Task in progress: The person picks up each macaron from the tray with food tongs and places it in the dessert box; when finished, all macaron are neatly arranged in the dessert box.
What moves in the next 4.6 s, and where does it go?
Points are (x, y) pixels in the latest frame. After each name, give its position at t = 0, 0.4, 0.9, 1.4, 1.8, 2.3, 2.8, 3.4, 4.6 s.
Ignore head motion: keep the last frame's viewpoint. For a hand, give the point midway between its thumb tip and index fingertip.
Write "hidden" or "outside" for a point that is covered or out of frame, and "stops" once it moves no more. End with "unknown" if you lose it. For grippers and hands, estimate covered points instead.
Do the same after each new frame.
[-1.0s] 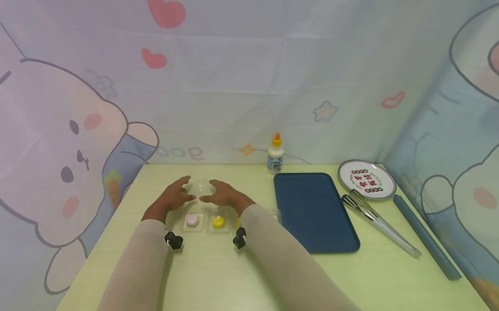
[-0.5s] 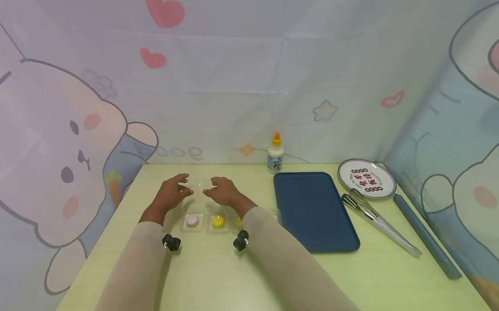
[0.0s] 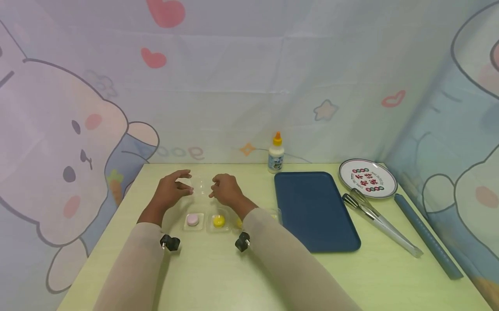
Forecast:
clear plastic dessert box lid: (201, 187) (202, 189) (195, 190) (192, 195) (193, 200) (191, 206) (192, 212) (193, 216) (193, 217)
left hand: (193, 179) (195, 183) (190, 186) (189, 193) (188, 196) (189, 201) (190, 208) stops
right hand: (213, 182) (212, 185) (205, 188) (202, 192) (199, 196) (198, 202) (199, 209) (201, 213) (203, 211)

